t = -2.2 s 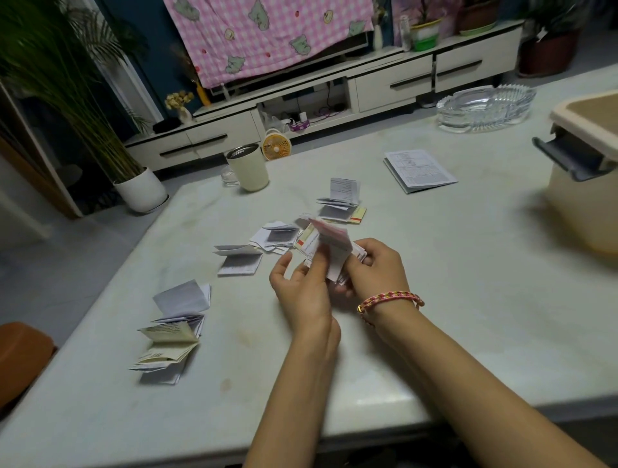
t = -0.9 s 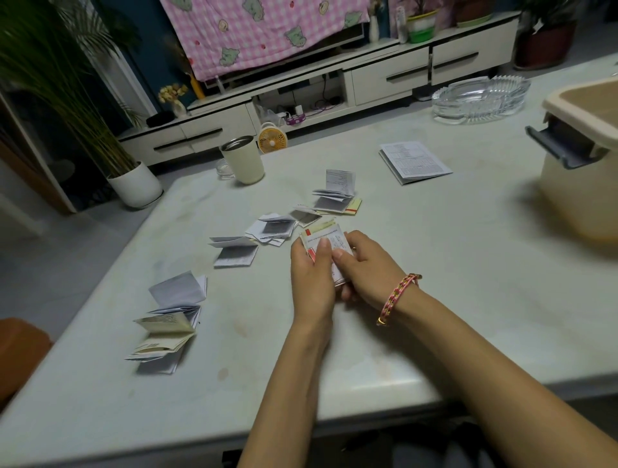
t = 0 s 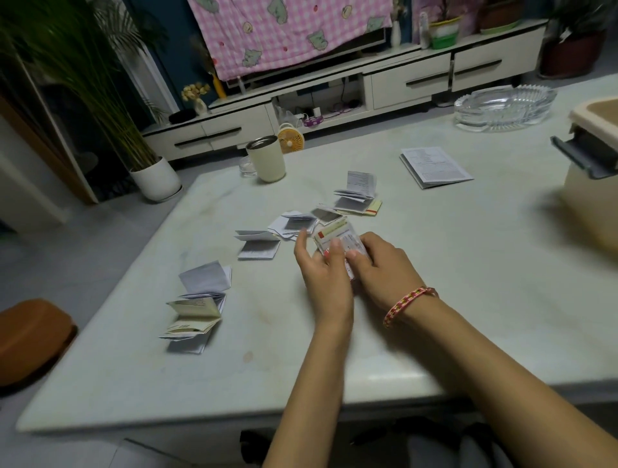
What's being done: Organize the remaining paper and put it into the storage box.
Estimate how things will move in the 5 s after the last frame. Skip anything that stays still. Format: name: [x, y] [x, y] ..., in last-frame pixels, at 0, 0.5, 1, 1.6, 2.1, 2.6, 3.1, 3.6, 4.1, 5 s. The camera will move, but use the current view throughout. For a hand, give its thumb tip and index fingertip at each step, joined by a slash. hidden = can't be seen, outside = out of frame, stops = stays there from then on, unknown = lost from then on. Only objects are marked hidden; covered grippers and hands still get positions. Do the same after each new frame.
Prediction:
stack of folded paper leaflets: [340, 243] [307, 287] [307, 289] [311, 288] [316, 276] [318, 278] [311, 275] [314, 282] [313, 284] [305, 292]
cream folded leaflet: [193, 318] [193, 318] [210, 319] [231, 308] [305, 279] [320, 283] [313, 280] [314, 286] [313, 288] hidden
white folded leaflet: [188, 344] [188, 344] [188, 344] [188, 344] [188, 344] [188, 344] [188, 344] [188, 344] [218, 358] [301, 294]
left hand: [332, 240]/[316, 224] [164, 313]/[152, 289] [199, 337]/[199, 336] [219, 323]/[216, 333] [301, 293]/[312, 285] [295, 286]/[294, 275] [300, 280]/[305, 277] [190, 329]/[174, 313] [212, 359]/[208, 355] [282, 282]/[294, 285]
right hand: [348, 246]/[347, 249] [311, 271]/[309, 268] [313, 276]/[309, 277] [315, 278]/[314, 282] [317, 273]/[319, 278] [312, 274]/[314, 273] [316, 277]/[315, 274] [316, 282]/[314, 275] [314, 282]/[312, 276] [301, 259]/[291, 276]

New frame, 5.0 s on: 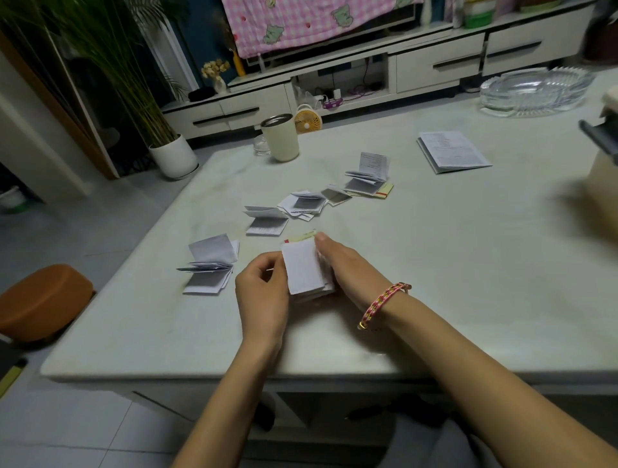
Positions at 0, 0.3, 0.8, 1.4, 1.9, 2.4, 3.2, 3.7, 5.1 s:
stack of folded paper leaflets: [309, 266] [308, 263] [312, 261] [314, 260] [311, 260] [323, 252] [314, 252] [323, 241] [413, 294]
white folded leaflet: [304, 266] [308, 270] [315, 265] [317, 263] hidden hidden hidden hidden hidden
white folded leaflet: [206, 277] [206, 277] [206, 277] [225, 262] [296, 266] [294, 259] [312, 257] hidden hidden
left hand: [287, 255]/[298, 258] [266, 237]/[282, 238] [240, 262]/[250, 241] [219, 255]/[229, 250] [299, 272]/[302, 258] [262, 258]/[269, 254] [266, 231]/[301, 231] [329, 237]/[322, 235] [381, 245]/[381, 251]
right hand: [306, 234]/[297, 250] [303, 255]/[304, 253] [310, 253]/[318, 259] [315, 247]/[314, 251] [316, 244]/[314, 254] [314, 243]/[319, 238] [315, 238]/[320, 237] [330, 254]/[336, 248] [409, 268]/[408, 260]

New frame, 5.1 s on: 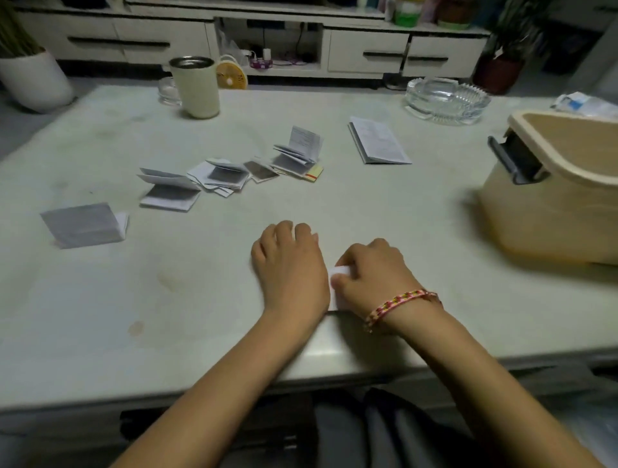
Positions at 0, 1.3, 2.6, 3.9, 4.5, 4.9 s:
stack of folded paper leaflets: [336, 288] [323, 286] [310, 251] [289, 238] [298, 226] [299, 228]
white folded leaflet: [84, 225] [84, 225] [84, 225] [277, 222] [305, 231] [305, 235]
left hand: [309, 234]/[307, 240] [329, 289]/[314, 264] [302, 249]/[293, 243] [267, 215]/[254, 211] [302, 231]/[294, 215] [290, 249]/[291, 227]
right hand: [336, 261]/[334, 252] [364, 237]/[360, 226] [317, 241]/[323, 232] [285, 239]/[285, 226] [311, 224]/[309, 218] [302, 239]/[308, 226]

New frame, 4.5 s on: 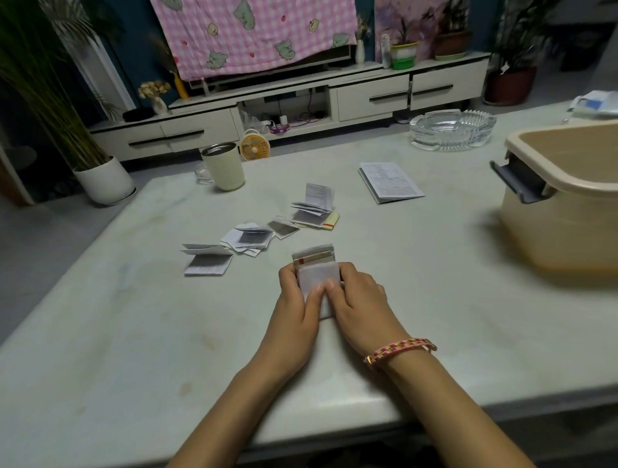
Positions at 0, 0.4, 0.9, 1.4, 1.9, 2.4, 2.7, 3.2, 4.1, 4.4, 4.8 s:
stack of folded paper leaflets: [318, 276] [319, 278] [316, 274] [317, 265] [330, 265] [320, 264] [317, 261] [334, 265] [357, 282] [359, 278] [338, 271]
white folded leaflet: [319, 283] [320, 286] [316, 280] [315, 270] hidden hidden hidden hidden hidden hidden hidden
white folded leaflet: [207, 260] [207, 260] [207, 260] [209, 254] [324, 267] [316, 265] hidden hidden hidden hidden hidden
left hand: [321, 280]/[312, 267] [314, 298]/[311, 278] [233, 265]/[235, 233] [204, 250]/[215, 248] [309, 236]/[329, 246] [321, 260]/[323, 251] [318, 258]/[316, 257] [333, 271]/[316, 245] [344, 259]/[348, 266] [342, 248]/[344, 258] [293, 205]/[317, 246]
right hand: [330, 273]/[328, 267] [323, 288]/[327, 275] [310, 276]/[307, 264] [310, 269]/[308, 258] [326, 263]/[332, 245] [323, 270]/[343, 229] [318, 266]/[326, 252] [331, 271]/[339, 257] [352, 265]/[351, 259] [344, 258]/[354, 258] [332, 255]/[333, 251]

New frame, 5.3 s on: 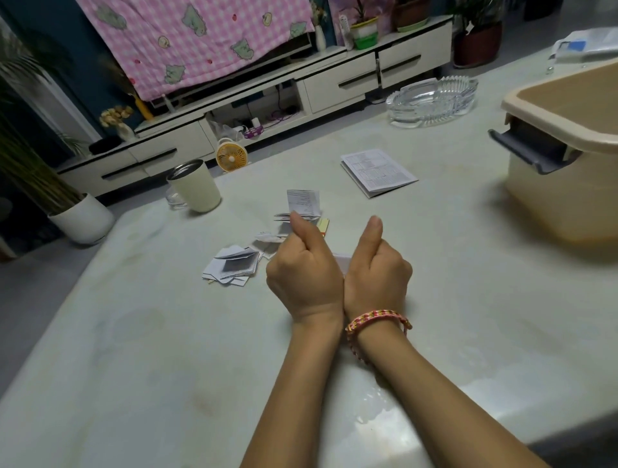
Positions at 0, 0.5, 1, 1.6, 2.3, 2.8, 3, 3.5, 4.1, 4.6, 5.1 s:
stack of folded paper leaflets: [342, 266] [302, 281] [307, 254] [283, 264] [292, 262] [297, 262] [297, 262] [301, 264] [304, 258] [308, 255] [307, 262]
white folded leaflet: [238, 262] [238, 262] [241, 257] [267, 254] [289, 264] [297, 267] [296, 267] [299, 268] [303, 262] hidden hidden
white printed slip with rounded corners: [218, 265] [218, 265] [218, 265] [218, 265] [218, 265] [218, 265] [218, 265] [239, 261] [215, 249] [291, 259] [274, 263]
left hand: [292, 212]/[313, 250] [277, 212]/[283, 253] [223, 248]/[235, 242] [285, 260]/[252, 234] [295, 254]/[296, 239] [306, 273]/[299, 252] [300, 277]/[296, 255] [251, 272]/[238, 264] [202, 245]/[210, 256] [298, 260]/[297, 244] [282, 249]/[299, 243]
right hand: [376, 213]/[358, 266] [307, 268]/[301, 267] [325, 248]/[320, 249] [292, 266]/[291, 264] [299, 259]/[298, 248] [306, 274]/[308, 235] [308, 265]/[305, 249] [307, 265]/[306, 259] [314, 261]/[309, 246] [302, 255]/[304, 244] [314, 255]/[308, 248]

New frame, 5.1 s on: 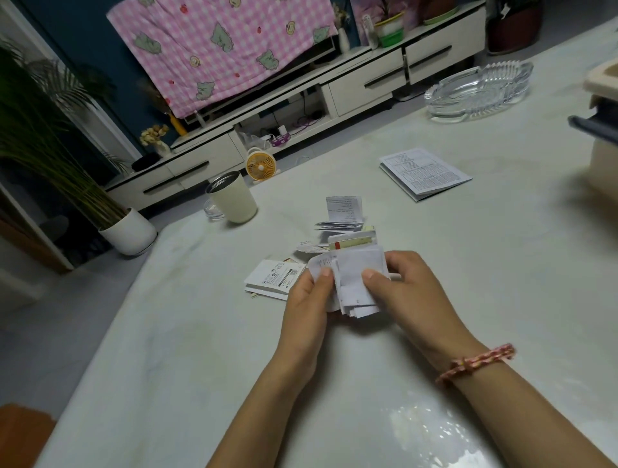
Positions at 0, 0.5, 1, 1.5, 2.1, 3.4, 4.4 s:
stack of folded paper leaflets: [357, 275] [376, 270] [368, 264] [353, 266] [357, 276] [375, 268] [370, 276]
white printed slip with rounded corners: [324, 278] [347, 282] [334, 255] hidden hidden hidden hidden
white printed paper card: [273, 278] [281, 273] [300, 252] [318, 262] hidden hidden hidden
yellow and red folded leaflet: hidden hidden hidden [286, 276] [286, 276] [344, 266] [376, 284]
left hand: [330, 262]/[347, 254] [291, 273]/[278, 284] [287, 270]/[287, 259] [341, 265]/[333, 249] [362, 279]/[351, 257] [340, 271]/[353, 265] [391, 306]/[363, 264]
right hand: [365, 268]/[358, 259] [382, 261]/[378, 250] [366, 263]/[347, 252] [364, 261]/[367, 241] [368, 284]/[373, 270] [367, 280]/[377, 259] [371, 279]/[381, 265]

